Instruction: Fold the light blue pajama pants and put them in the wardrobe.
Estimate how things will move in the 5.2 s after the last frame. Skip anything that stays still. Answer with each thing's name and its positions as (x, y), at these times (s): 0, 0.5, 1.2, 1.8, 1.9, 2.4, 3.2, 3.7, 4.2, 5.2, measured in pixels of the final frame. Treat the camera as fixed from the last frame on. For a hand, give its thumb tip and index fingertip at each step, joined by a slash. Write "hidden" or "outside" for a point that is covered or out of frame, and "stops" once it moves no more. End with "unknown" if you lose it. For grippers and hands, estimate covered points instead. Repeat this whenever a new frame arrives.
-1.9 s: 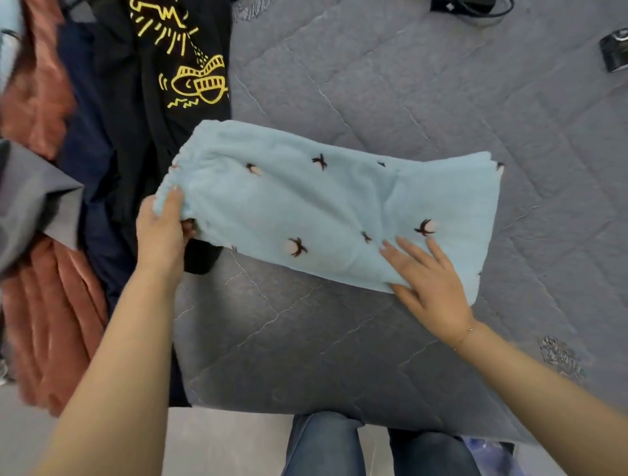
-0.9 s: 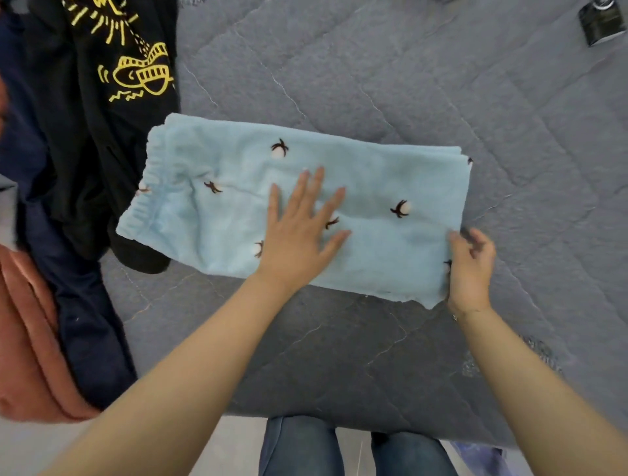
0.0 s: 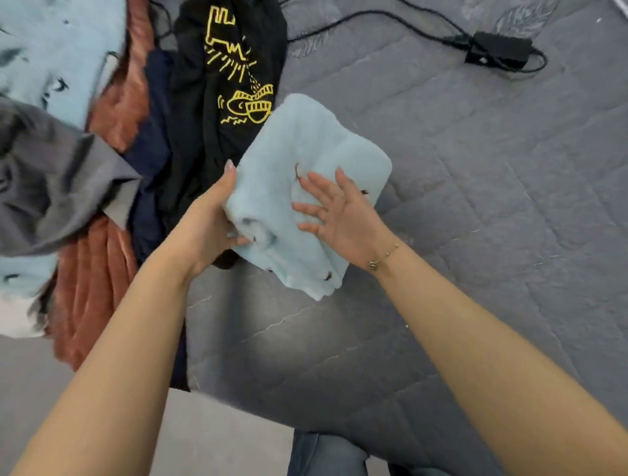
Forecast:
light blue pajama pants: (306, 196) (288, 200) (290, 205) (283, 193) (284, 197) (357, 297) (350, 293) (346, 295) outside hidden
left hand: (238, 162)/(272, 181) (225, 206)/(236, 150) (262, 195)/(247, 167) (323, 259)/(305, 269) (317, 267)/(307, 270) (327, 393)/(328, 388) (325, 299)/(309, 273) (308, 343)/(316, 331) outside unknown
right hand: (335, 170)/(307, 176) (295, 201)/(304, 164) (316, 190)/(323, 164) (327, 193)/(332, 196) (330, 198)/(333, 202) (417, 337)/(415, 324) (367, 264)/(369, 229) (375, 284)/(368, 283) outside unknown

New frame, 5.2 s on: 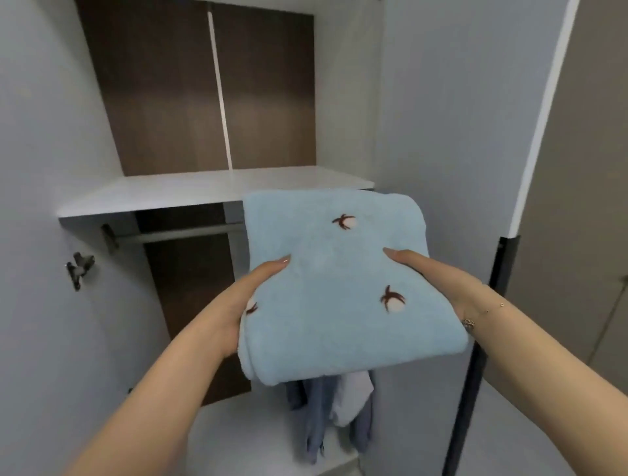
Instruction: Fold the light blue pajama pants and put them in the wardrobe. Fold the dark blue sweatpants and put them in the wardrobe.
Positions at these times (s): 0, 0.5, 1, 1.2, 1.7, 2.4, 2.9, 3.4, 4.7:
light blue pajama pants: (343, 283) (294, 126) (325, 171) (326, 174) (321, 186) (314, 165) (314, 165) hidden hidden
left hand: (291, 266)/(300, 275) (263, 108)/(269, 117) (298, 151)/(298, 160) (294, 124)/(283, 93) (298, 156)/(292, 155) (291, 151)/(289, 128) (357, 264)/(356, 227) outside unknown
right hand: (385, 255)/(371, 264) (319, 103)/(318, 116) (340, 149)/(344, 148) (320, 134)/(319, 129) (309, 152)/(307, 155) (325, 153)/(330, 136) (413, 271)/(436, 234) outside unknown

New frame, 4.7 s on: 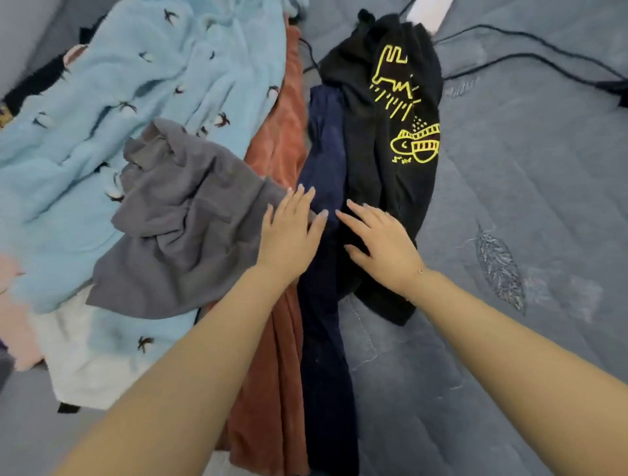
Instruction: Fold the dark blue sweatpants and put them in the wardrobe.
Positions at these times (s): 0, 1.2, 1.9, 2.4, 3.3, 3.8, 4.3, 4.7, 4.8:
dark blue sweatpants with white stripes: (322, 294) (371, 355) (528, 384) outside outside outside outside outside outside
left hand: (322, 214)/(315, 188) (376, 343)/(383, 336) (563, 362)/(548, 341) outside outside outside outside outside outside
right hand: (351, 244)/(340, 211) (384, 273)/(391, 240) outside outside outside outside outside outside outside

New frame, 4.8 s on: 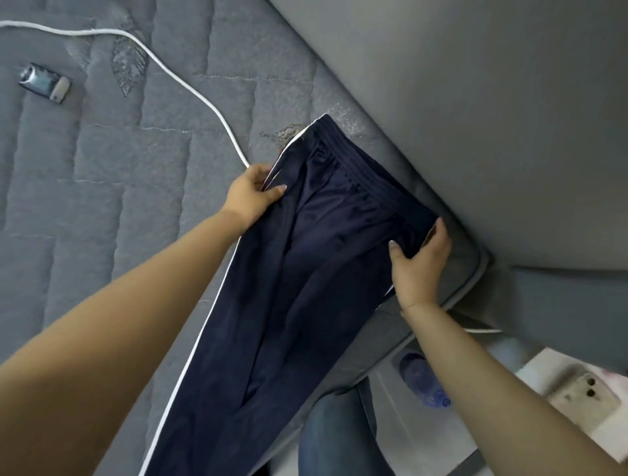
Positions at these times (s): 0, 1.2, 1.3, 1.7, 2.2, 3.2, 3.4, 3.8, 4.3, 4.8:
dark blue sweatpants with white stripes: (267, 348) (263, 345) (239, 334) (222, 331) (150, 303) (165, 300) (165, 300) (165, 300) (165, 300) (170, 294)
left hand: (282, 188)/(276, 174) outside outside outside outside outside outside outside/(147, 447) (201, 374)/(193, 337) (213, 247)/(197, 218)
right hand: (393, 243)/(436, 219) outside outside outside outside outside outside outside/(250, 456) (315, 383)/(330, 333) (266, 201)/(262, 167)

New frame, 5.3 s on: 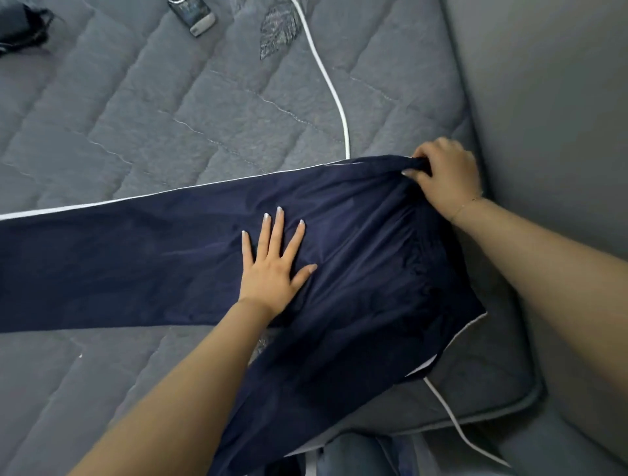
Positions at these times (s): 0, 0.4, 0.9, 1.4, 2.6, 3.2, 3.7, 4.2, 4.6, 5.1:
dark blue sweatpants with white stripes: (226, 260) (237, 254) (261, 259) (218, 282) (209, 265) (82, 334) (115, 280) (95, 287) (78, 281) (56, 283)
left hand: (312, 262)/(298, 219) (348, 359)/(340, 340) (333, 396)/(330, 379) (307, 355)/(305, 370) (259, 454)/(243, 413) outside/(103, 465) (139, 444)/(128, 435) outside outside outside
right hand: (409, 169)/(420, 158) (416, 307)/(409, 290) (435, 331)/(437, 331) (481, 261)/(467, 275) (281, 408)/(293, 389) (65, 403)/(51, 410) (103, 344)/(92, 324) (36, 344)/(25, 319) outside/(13, 304) outside/(17, 296)

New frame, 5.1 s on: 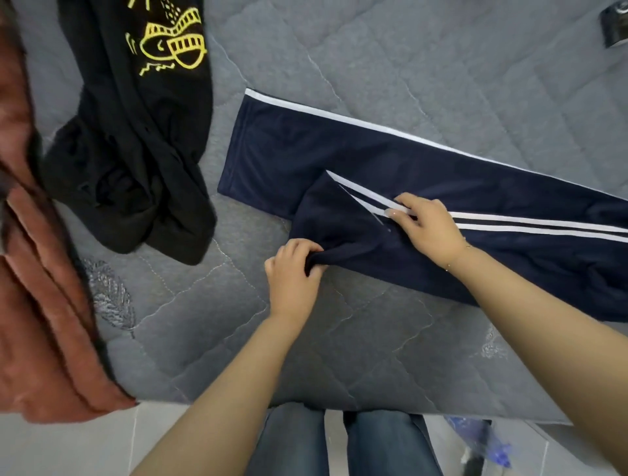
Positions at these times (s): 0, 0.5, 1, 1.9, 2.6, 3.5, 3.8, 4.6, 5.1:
dark blue sweatpants with white stripes: (471, 221) (432, 210) (442, 209) (462, 237) (475, 233) (491, 238) (516, 238) (545, 229) (478, 224)
left hand: (323, 265)/(322, 255) (247, 148)/(227, 152) (234, 167)/(239, 175) (411, 222)/(411, 192) (545, 211)/(527, 209) (584, 271)/(599, 231) (576, 304)/(551, 305) (594, 232)/(570, 241) (470, 235)/(476, 237)
right hand: (389, 210)/(394, 213) (400, 139)/(408, 138) (359, 228)/(344, 246) (479, 274)/(474, 266) outside outside outside outside (614, 231)/(625, 220)

